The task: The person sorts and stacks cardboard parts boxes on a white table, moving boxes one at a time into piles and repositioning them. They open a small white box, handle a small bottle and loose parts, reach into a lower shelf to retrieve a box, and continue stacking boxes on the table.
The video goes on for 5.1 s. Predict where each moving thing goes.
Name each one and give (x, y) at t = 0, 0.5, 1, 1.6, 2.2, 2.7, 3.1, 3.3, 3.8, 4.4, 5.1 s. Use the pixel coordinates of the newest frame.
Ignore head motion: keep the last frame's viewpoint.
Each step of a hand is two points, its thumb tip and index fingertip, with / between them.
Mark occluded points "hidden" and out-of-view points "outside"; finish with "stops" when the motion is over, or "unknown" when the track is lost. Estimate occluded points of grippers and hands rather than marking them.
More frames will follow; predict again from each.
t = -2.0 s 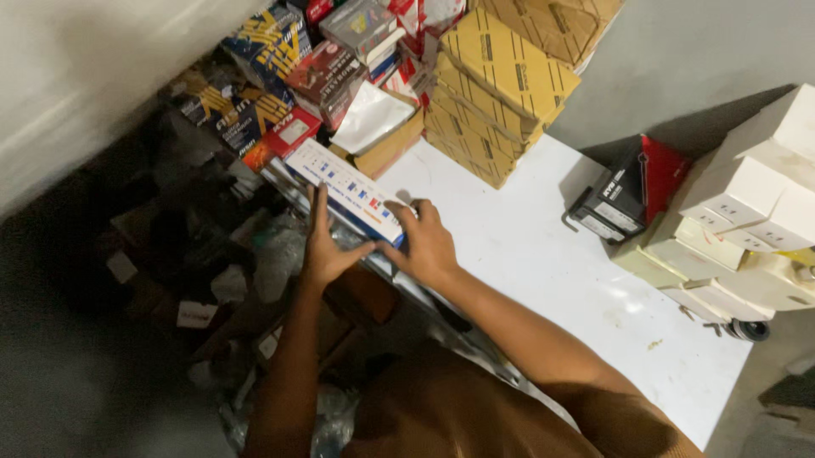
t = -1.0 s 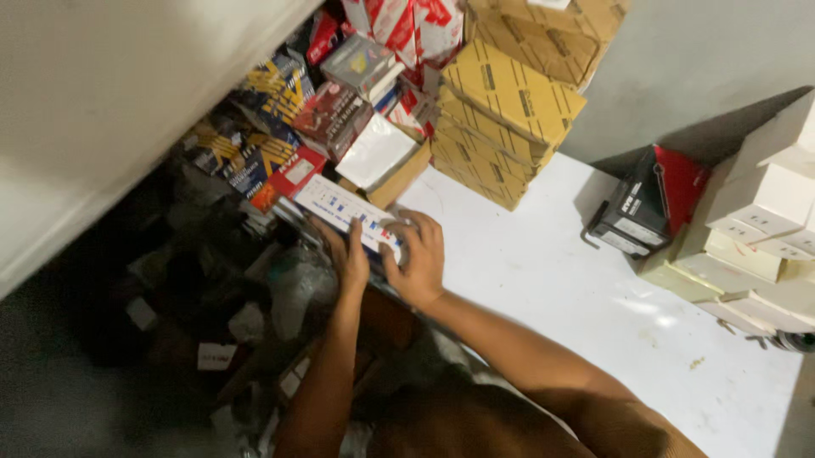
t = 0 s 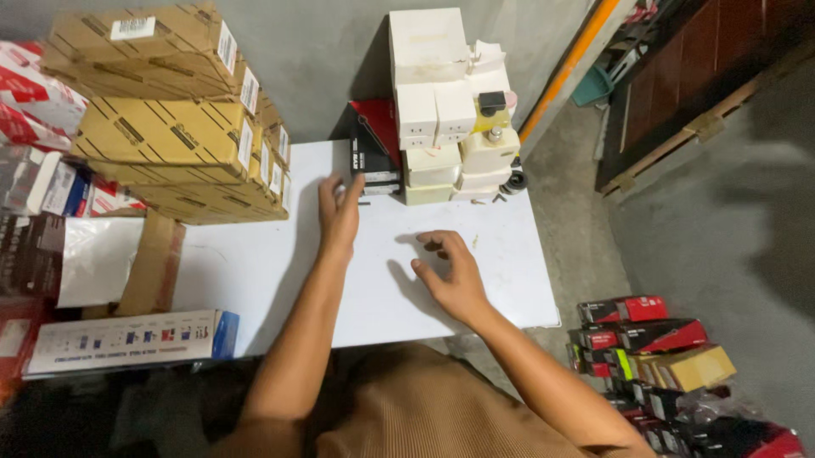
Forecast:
red and black KYB boxes: (376, 146) (375, 149) (371, 159) (375, 154) (374, 154) (372, 155) (379, 176) (376, 183) (381, 243) (397, 267) (332, 189)
thin dark metal tool: (363, 202) (363, 202) (363, 202) (363, 202) (355, 210) (432, 267) (569, 363) (552, 384) hidden hidden hidden
left hand: (361, 179)/(340, 171) (371, 157)/(365, 162) (359, 170)/(355, 158) (362, 154)/(351, 140) (336, 168)/(339, 163) (358, 148)/(347, 141) (371, 119)/(382, 122) (363, 146)/(370, 143) (360, 239)/(342, 243) (380, 295)/(342, 253) (341, 215)/(286, 199)
right hand: (414, 265)/(420, 239) (412, 277)/(416, 253) (383, 243)/(413, 194) (353, 233)/(390, 196) (340, 261)/(351, 220) (462, 288)/(453, 271) (575, 356)/(571, 361) (555, 373)/(556, 384) (608, 221)/(600, 215) (438, 302)/(443, 234) (349, 224)/(382, 166)

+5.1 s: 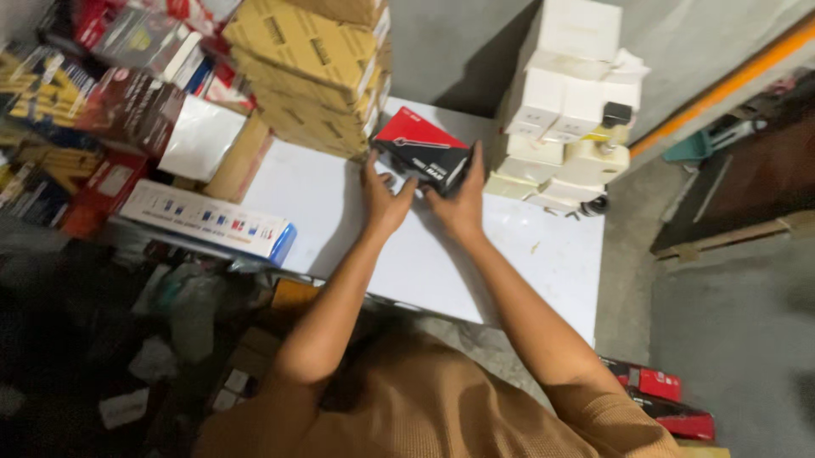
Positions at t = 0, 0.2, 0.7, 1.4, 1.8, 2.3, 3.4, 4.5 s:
red and black KYB boxes: (423, 150) (424, 159) (346, 191) (292, 156) stops
large white box stack: (573, 38) (573, 38) (573, 38) (573, 38) (573, 38) (573, 38) (484, 35) (412, 185)
small white 1.1 box: (540, 99) (540, 99) (540, 99) (540, 99) (540, 99) (540, 99) (540, 99) (507, 222)
left hand: (418, 179)/(374, 146) (416, 201)/(374, 170) (370, 228)/(316, 212) (315, 183)/(291, 177) (354, 201)/(315, 183) (513, 128)/(476, 96) (436, 32)/(452, 36) (400, 182)/(383, 175)
right hand: (425, 190)/(477, 145) (424, 198)/(473, 152) (367, 224)/(396, 162) (333, 206)/(336, 172) (398, 233)/(392, 203) (498, 269)/(505, 243) (514, 264)/(519, 239) (495, 246)/(510, 210)

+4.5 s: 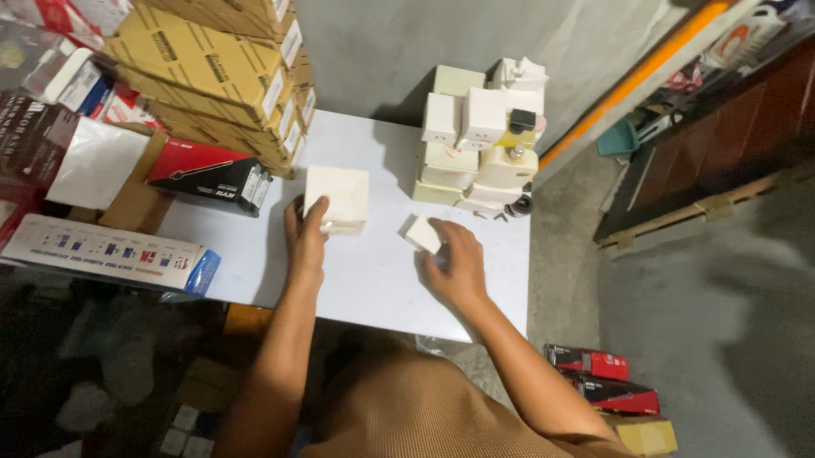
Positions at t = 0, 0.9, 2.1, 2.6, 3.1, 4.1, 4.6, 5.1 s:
large white box stack: (336, 200) (306, 168) outside outside stops
small white 1.1 box: (424, 234) (411, 235) (410, 227) (411, 226) (411, 228) (418, 230) (421, 233) (450, 225)
left hand: (323, 198)/(309, 191) (282, 170)/(291, 161) outside (40, 34)/outside (10, 16)/outside (104, 56)/outside (264, 113)/(128, 40) (411, 232)/(395, 195)
right hand: (423, 255)/(434, 220) (415, 252)/(432, 219) (415, 247)/(432, 217) (415, 248)/(432, 218) (414, 249)/(431, 219) (417, 251)/(434, 218) (419, 252)/(436, 222) (469, 233)/(452, 220)

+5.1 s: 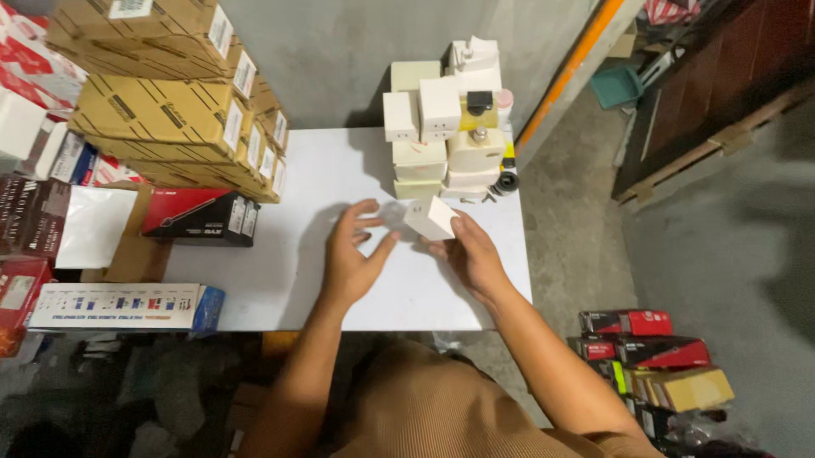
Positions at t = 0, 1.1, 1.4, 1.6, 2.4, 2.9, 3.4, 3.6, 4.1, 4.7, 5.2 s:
small white 1.1 box: (430, 218) outside outside (131, 16) outside (58, 2) stops
small white 1.1 box: (401, 116) (401, 116) (401, 116) (401, 116) (401, 116) (401, 116) (390, 111) (354, 139) (314, 235) (327, 256) (256, 238)
pair of small white 1.1 boxes: (439, 109) (439, 109) (439, 109) (439, 109) (439, 109) (436, 108) (429, 101) (402, 96) (357, 227) (367, 236) (290, 204)
left hand: (393, 233)/(371, 200) (65, 14)/outside (97, 28)/outside (159, 48)/outside (54, 19)/outside (348, 138)/(341, 84) (389, 137)/(378, 85) (353, 166)/(340, 119) (308, 243)/(308, 218) (352, 264)/(333, 233) (270, 250)/(244, 200)
right hand: (453, 222)/(436, 212) (413, 281)/(410, 258) (389, 263)/(387, 246) (287, 199)/(283, 167) (306, 154)/(308, 127) (437, 144)/(425, 68) (446, 137)/(419, 69) (410, 137)/(381, 65) (349, 245)/(338, 202) (355, 245)/(349, 211) (271, 213)/(268, 167)

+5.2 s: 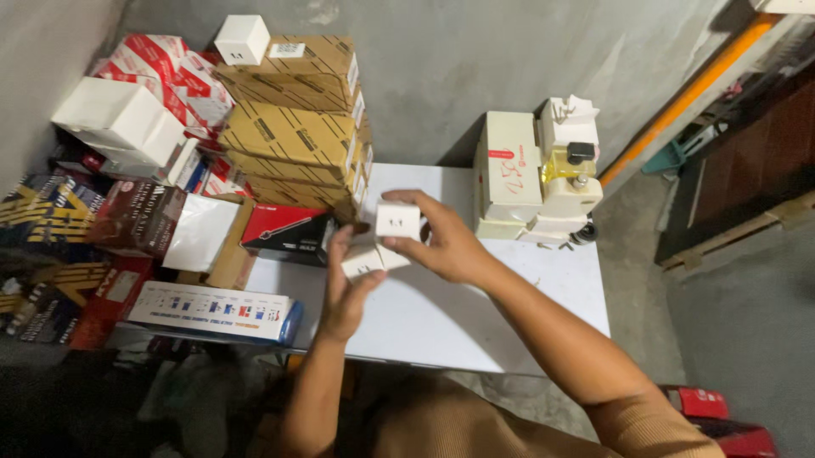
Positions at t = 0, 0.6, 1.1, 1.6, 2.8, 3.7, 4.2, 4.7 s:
small white 1.1 box: (362, 261) (207, 42) (221, 8) (227, 11) (222, 11) hidden hidden (239, 34)
pair of small white 1.1 boxes: (397, 233) (257, 30) (270, 27) (270, 24) (263, 23) (271, 53) stops
cream boxes marked 250: (508, 173) (508, 173) (508, 173) (508, 173) (508, 173) (508, 173) (504, 174) (479, 170)
left hand: (378, 273)/(358, 224) (234, 60)/outside (239, 24)/outside (227, 37)/(227, 9) (244, 42)/(226, 2) (474, 201)/(459, 191) (484, 204)/(486, 192) (436, 200)/(448, 195)
right hand: (390, 239)/(391, 196) (280, 47)/outside (288, 43)/outside (284, 43)/(294, 7) (271, 36)/(290, 14) (496, 265)/(525, 240) (489, 260)/(517, 232) (486, 248)/(495, 226)

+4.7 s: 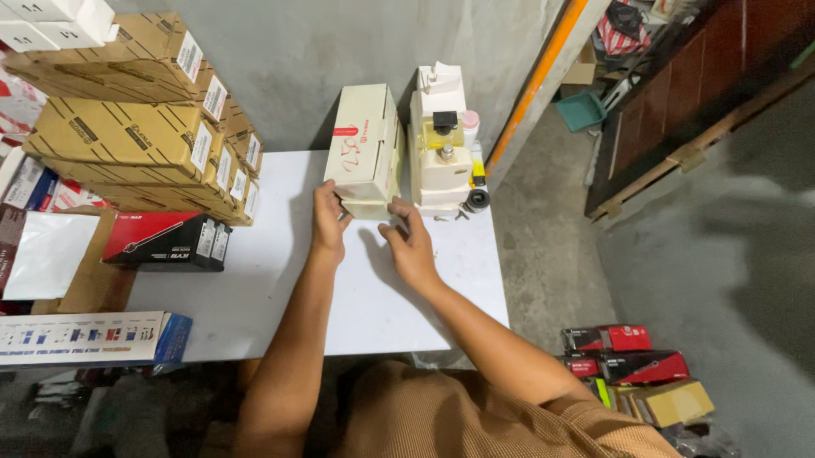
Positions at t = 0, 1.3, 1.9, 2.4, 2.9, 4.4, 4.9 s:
cream boxes marked 250: (364, 148) (323, 143) (286, 128) (285, 128) (292, 132) stops
yellow and cream perfume bottles: (444, 153) (444, 153) (444, 153) (444, 153) (444, 153) (463, 261) (470, 274)
left hand: (325, 184)/(345, 176) (285, 171)/(279, 176) (289, 154)/(264, 153) (303, 157)/(299, 153) (372, 204)/(351, 183) (451, 289)/(438, 242) (456, 300)/(445, 259)
right hand: (383, 228)/(391, 204) (354, 190)/(387, 154) (327, 187)/(349, 143) (329, 175)/(348, 150) (393, 258)/(389, 238) (478, 290)/(488, 242) (482, 303)/(492, 262)

